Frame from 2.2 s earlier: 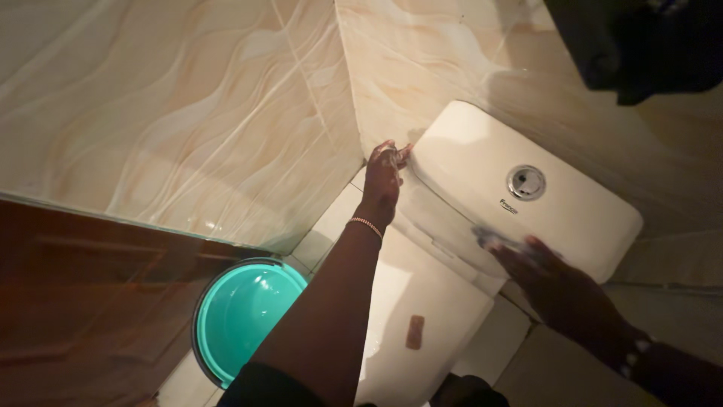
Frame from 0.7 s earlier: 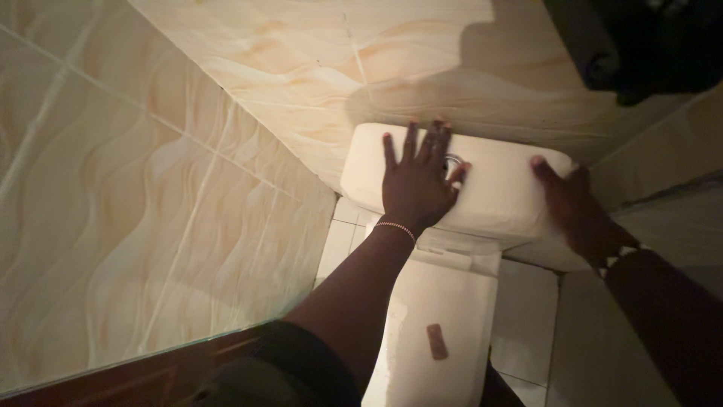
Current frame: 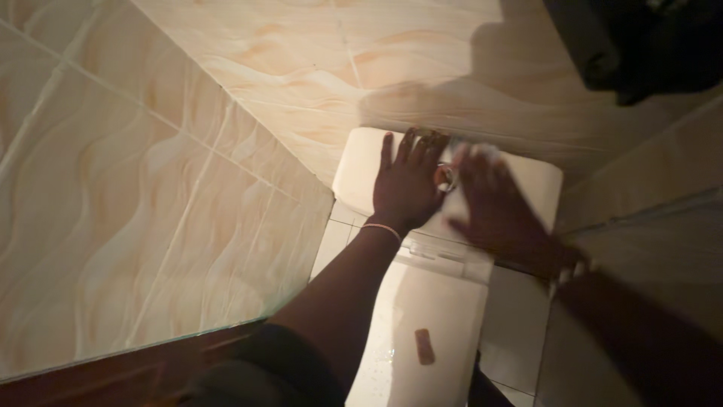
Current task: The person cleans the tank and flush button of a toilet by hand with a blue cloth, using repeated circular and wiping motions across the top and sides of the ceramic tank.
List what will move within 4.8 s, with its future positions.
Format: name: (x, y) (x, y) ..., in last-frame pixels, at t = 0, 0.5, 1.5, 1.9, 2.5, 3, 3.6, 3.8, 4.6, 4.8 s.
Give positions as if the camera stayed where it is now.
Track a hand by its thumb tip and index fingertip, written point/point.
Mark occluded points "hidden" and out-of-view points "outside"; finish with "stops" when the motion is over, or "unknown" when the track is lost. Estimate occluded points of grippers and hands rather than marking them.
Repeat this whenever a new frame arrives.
blue cloth: (472, 154) (399, 170) hidden hidden hidden hidden hidden hidden (405, 152) (459, 163)
left hand: (444, 175)/(440, 134) (404, 193)/(387, 164) (405, 147)/(398, 134) (375, 130)/(378, 128) (393, 136)/(395, 132) (442, 157)/(443, 146) (472, 153)/(462, 151) (459, 163)/(449, 138) (370, 158)/(343, 137) (367, 160)/(341, 138)
right hand: (448, 221)/(462, 159) (423, 234)/(394, 202) (448, 158)/(463, 155) (447, 160)/(462, 156) (449, 158)/(462, 153) (457, 156)/(465, 148) (474, 141)/(462, 130) (455, 124)/(447, 118) (409, 134)/(420, 133) (465, 150)/(468, 145)

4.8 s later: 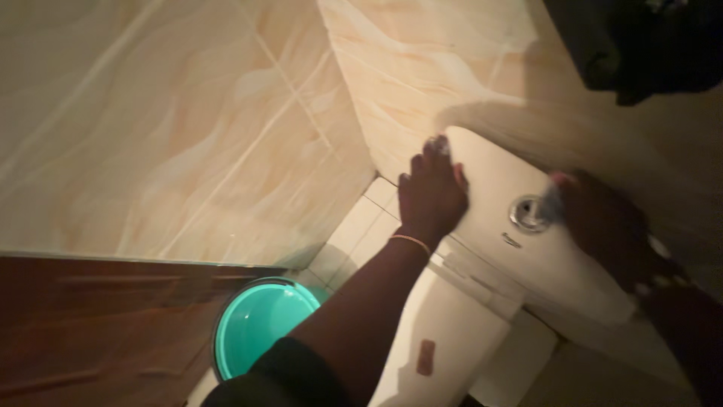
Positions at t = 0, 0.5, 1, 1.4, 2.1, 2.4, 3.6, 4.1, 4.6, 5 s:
blue cloth: (549, 203) (508, 177) (595, 245) (447, 143) (400, 204) (466, 230) (557, 245) (542, 264) (554, 234) (583, 241)
left hand: (461, 168)/(441, 136) (474, 169)/(454, 138) (433, 170)/(415, 140) (435, 164)/(426, 150) (365, 200)/(379, 189) (433, 191)/(422, 164) (545, 216)/(546, 170) (515, 182)/(515, 142) (518, 187)/(521, 148) (490, 186)/(503, 143)
right hand: (564, 194)/(565, 188) (536, 171)/(533, 159) (604, 229)/(604, 218) (454, 173)/(455, 160) (404, 191)/(401, 175) (473, 265)/(460, 218) (552, 264)/(596, 230) (517, 277)/(564, 235) (522, 251)/(568, 214) (521, 281)/(566, 239)

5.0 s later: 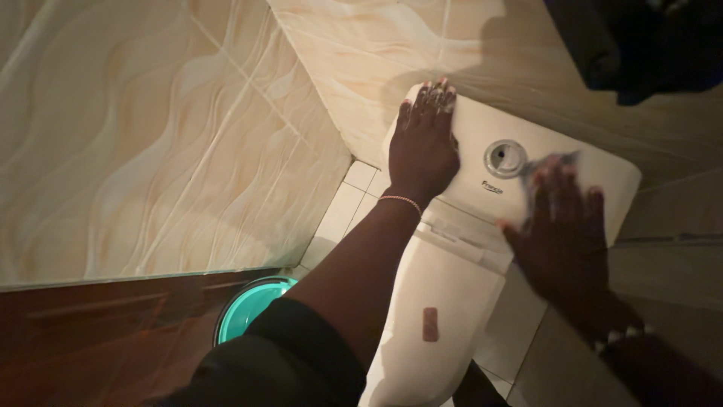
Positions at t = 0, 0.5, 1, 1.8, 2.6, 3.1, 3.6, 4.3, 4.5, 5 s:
blue cloth: (547, 171) (560, 171) (627, 162) (631, 211) (613, 232) (641, 179) (583, 142) (579, 144) (532, 127) (396, 117)
left hand: (451, 136)/(455, 88) (446, 134)/(456, 91) (531, 153)/(515, 111) (543, 160)/(543, 123) (543, 158)/(545, 124) (545, 159)/(548, 122) (527, 156)/(537, 126) (443, 156)/(426, 105) (438, 164)/(423, 112) (356, 162)/(362, 151)
right hand: (495, 223)/(531, 172) (497, 225)/(544, 172) (552, 201)/(612, 159) (590, 200)/(642, 202) (573, 210)/(605, 203) (585, 186)/(616, 196) (522, 197)/(577, 152) (535, 164)/(550, 141) (513, 143)/(535, 132) (393, 175)/(392, 139)

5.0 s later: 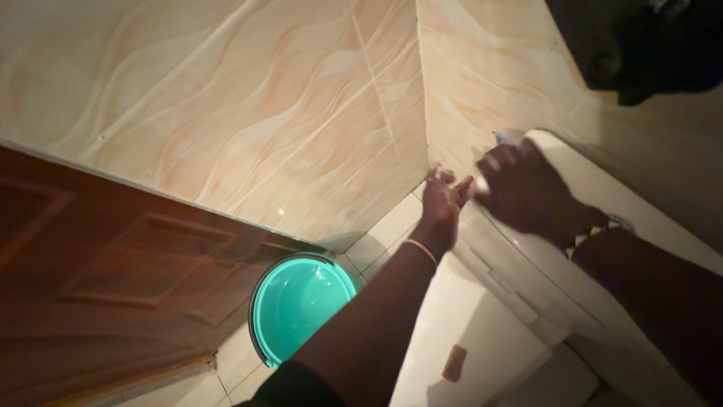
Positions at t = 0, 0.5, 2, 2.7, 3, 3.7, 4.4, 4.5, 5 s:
blue cloth: (502, 142) (469, 191) (647, 240) (648, 211) (546, 125) (689, 245) (684, 254) (679, 245) (677, 257)
left hand: (442, 171)/(449, 164) (439, 173)/(446, 167) (552, 164)/(534, 122) (524, 162)/(515, 117) (509, 150)/(505, 126) (574, 222)/(578, 181) (600, 220)/(623, 189) (603, 220)/(627, 187) (607, 213)/(634, 177)
right hand: (477, 194)/(488, 161) (473, 256)/(458, 198) (571, 299)/(618, 242) (568, 263)/(619, 211) (507, 188)/(536, 140) (586, 270)/(656, 243) (593, 277)/(667, 245) (589, 276)/(660, 243) (591, 286)/(651, 253)

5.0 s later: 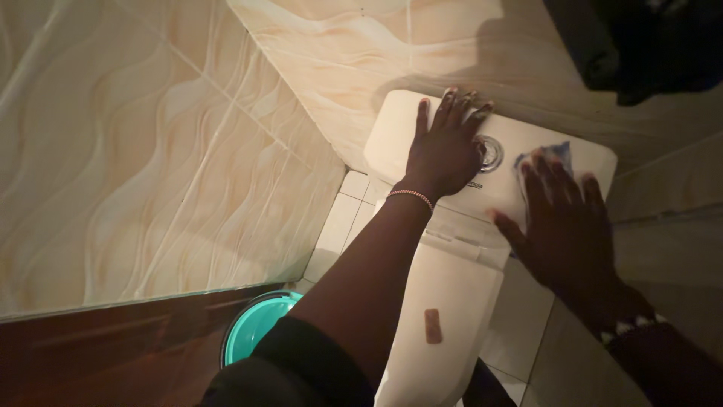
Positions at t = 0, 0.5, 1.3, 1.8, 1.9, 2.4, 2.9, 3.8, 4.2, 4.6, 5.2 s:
blue cloth: (543, 162) (533, 155) (557, 157) (540, 154) (573, 168) (594, 151) (575, 139) (590, 172) (591, 206) (590, 213) (595, 202)
left hand: (480, 144)/(487, 102) (477, 142)/(488, 107) (495, 152)/(485, 115) (494, 146)/(489, 110) (491, 142)/(489, 106) (503, 138)/(503, 104) (503, 146)/(501, 107) (502, 145)/(502, 106) (503, 145)/(503, 107) (504, 144)/(506, 107) (508, 150)/(511, 111)
right hand: (492, 219)/(524, 167) (487, 217)/(515, 162) (495, 219)/(528, 166) (499, 205)/(526, 157) (508, 216)/(547, 166) (560, 162)/(610, 139) (558, 151)/(581, 140) (561, 174)/(620, 162) (554, 202)/(606, 203) (555, 210)/(610, 211) (610, 180)/(595, 199)

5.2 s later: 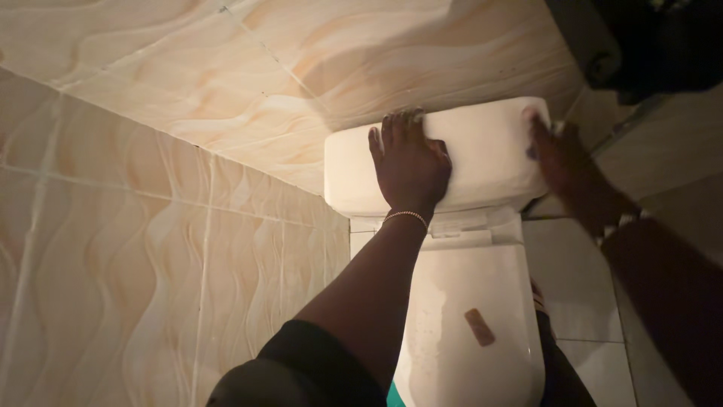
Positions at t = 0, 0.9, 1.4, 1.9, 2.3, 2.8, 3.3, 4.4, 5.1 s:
blue cloth: (538, 145) (558, 149) (558, 181) (562, 116) (495, 123) (419, 130) (351, 136) hidden (336, 145)
left hand: (429, 140)/(415, 108) (441, 136)/(425, 102) (440, 136)/(421, 102) (441, 139)/(424, 104) (409, 151)/(380, 111) (336, 115)/(339, 102) (338, 139)/(325, 141) (341, 178)/(328, 167) (328, 143)/(324, 148)
right hand: (531, 122)/(543, 141) (563, 90)/(568, 111) (550, 125)/(575, 130) (511, 140)/(568, 103) (427, 135)/(436, 125) (355, 168)/(346, 159) (405, 133)/(407, 111) (400, 134)/(403, 122) (402, 131)/(403, 120)

